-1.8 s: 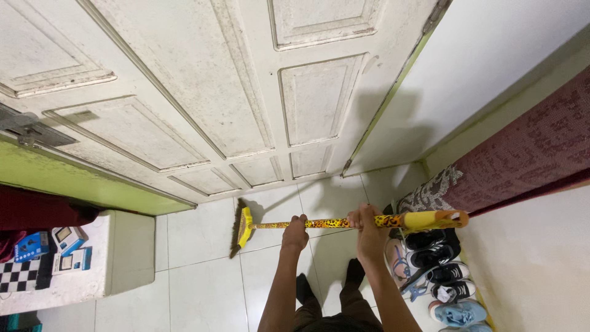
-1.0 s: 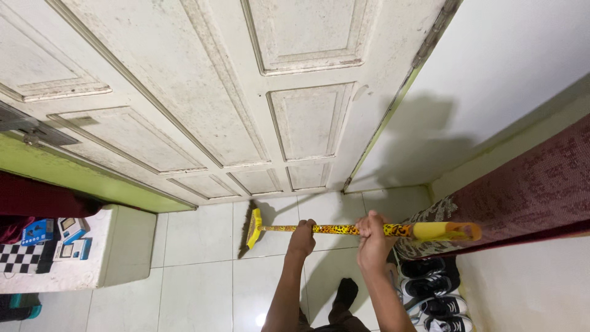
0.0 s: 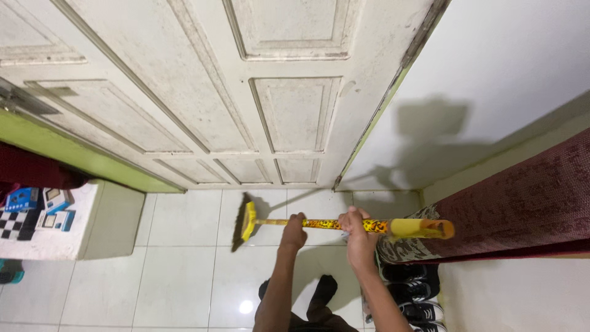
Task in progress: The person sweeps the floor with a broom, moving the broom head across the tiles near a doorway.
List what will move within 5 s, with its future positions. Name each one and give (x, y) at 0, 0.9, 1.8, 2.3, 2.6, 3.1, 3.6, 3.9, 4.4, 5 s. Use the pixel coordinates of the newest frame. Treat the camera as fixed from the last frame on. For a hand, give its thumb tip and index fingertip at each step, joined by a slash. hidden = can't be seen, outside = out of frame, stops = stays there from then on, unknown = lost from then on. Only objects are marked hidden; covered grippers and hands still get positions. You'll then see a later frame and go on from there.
yellow leopard-print broom: (321, 224) (316, 225) (285, 248) (302, 250) (273, 250) (304, 252) (276, 250) (303, 253) (283, 247) (303, 256)
left hand: (299, 231)/(304, 220) (295, 233)/(301, 221) (267, 248)/(274, 237) (282, 247)/(292, 238) (255, 250)/(263, 241) (284, 248)/(293, 240) (255, 250)/(262, 241) (285, 250)/(293, 242) (262, 248)/(274, 238) (284, 253)/(291, 245)
right hand: (351, 208)/(354, 227) (349, 214)/(349, 233) (317, 247)/(313, 261) (350, 249)/(343, 269) (304, 247)/(299, 265) (348, 253)/(339, 270) (307, 246)/(303, 266) (339, 254)/(330, 267) (321, 244)/(316, 261) (341, 253)/(334, 270)

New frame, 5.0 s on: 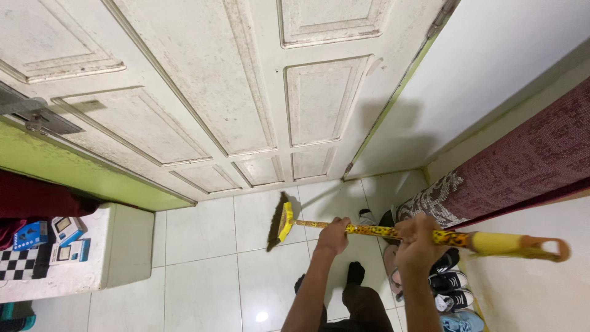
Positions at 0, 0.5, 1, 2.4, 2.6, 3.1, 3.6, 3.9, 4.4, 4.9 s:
yellow leopard-print broom: (371, 231) (353, 225) (416, 202) (433, 194) (418, 199) (462, 185) (422, 196) (458, 186) (423, 192) (469, 192)
left hand: (342, 235)/(347, 226) (324, 235)/(328, 226) (383, 213)/(387, 203) (394, 207)/(396, 201) (381, 213)/(382, 206) (423, 199)/(423, 192) (382, 210)/(384, 204) (417, 201)/(419, 192) (381, 207)/(385, 197) (425, 204)/(428, 194)
right hand: (420, 216)/(419, 232) (396, 204)/(397, 225) (468, 182)/(468, 200) (500, 165)/(504, 181) (472, 169)/(479, 189) (528, 153)/(531, 172) (478, 168)/(485, 186) (520, 155)/(523, 173) (481, 168)/(485, 183) (535, 167)/(535, 184)

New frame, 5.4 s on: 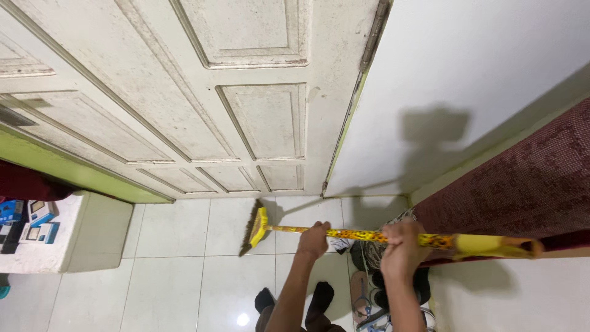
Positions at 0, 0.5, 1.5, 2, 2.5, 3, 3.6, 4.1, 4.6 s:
yellow leopard-print broom: (352, 234) (354, 238) (351, 235) (369, 230) (352, 235) (379, 233) (343, 245) (371, 252) (313, 265)
left hand: (321, 238)/(327, 232) (326, 239)/(332, 230) (322, 238)/(327, 231) (338, 236)/(343, 229) (321, 240)/(327, 234) (347, 238)/(352, 228) (314, 251)/(319, 242) (341, 255)/(347, 244) (286, 264)/(292, 255)
right hand: (405, 222)/(409, 237) (393, 225)/(391, 246) (390, 219)/(391, 239) (429, 214)/(429, 234) (392, 220)/(391, 237) (440, 218)/(438, 241) (382, 231)/(384, 251) (432, 244)/(429, 269) (349, 260)/(349, 281)

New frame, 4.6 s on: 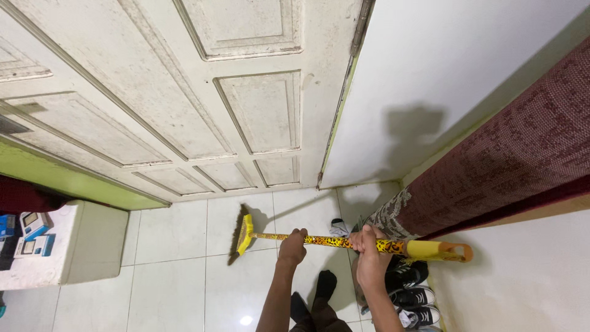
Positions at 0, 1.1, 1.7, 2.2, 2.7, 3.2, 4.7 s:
yellow leopard-print broom: (328, 241) (312, 247) (388, 234) (371, 215) (396, 203) (390, 200) (394, 210)
left hand: (299, 246)/(304, 238) (286, 251)/(293, 242) (356, 237)/(361, 228) (339, 229)/(342, 220) (364, 216)/(366, 207) (354, 214)/(358, 208) (361, 224)/(365, 215)
right hand: (366, 227)/(368, 247) (347, 237)/(347, 258) (442, 217)/(435, 236) (424, 191)/(420, 208) (442, 176)/(443, 198) (442, 170)/(443, 189) (442, 184)/(445, 203)

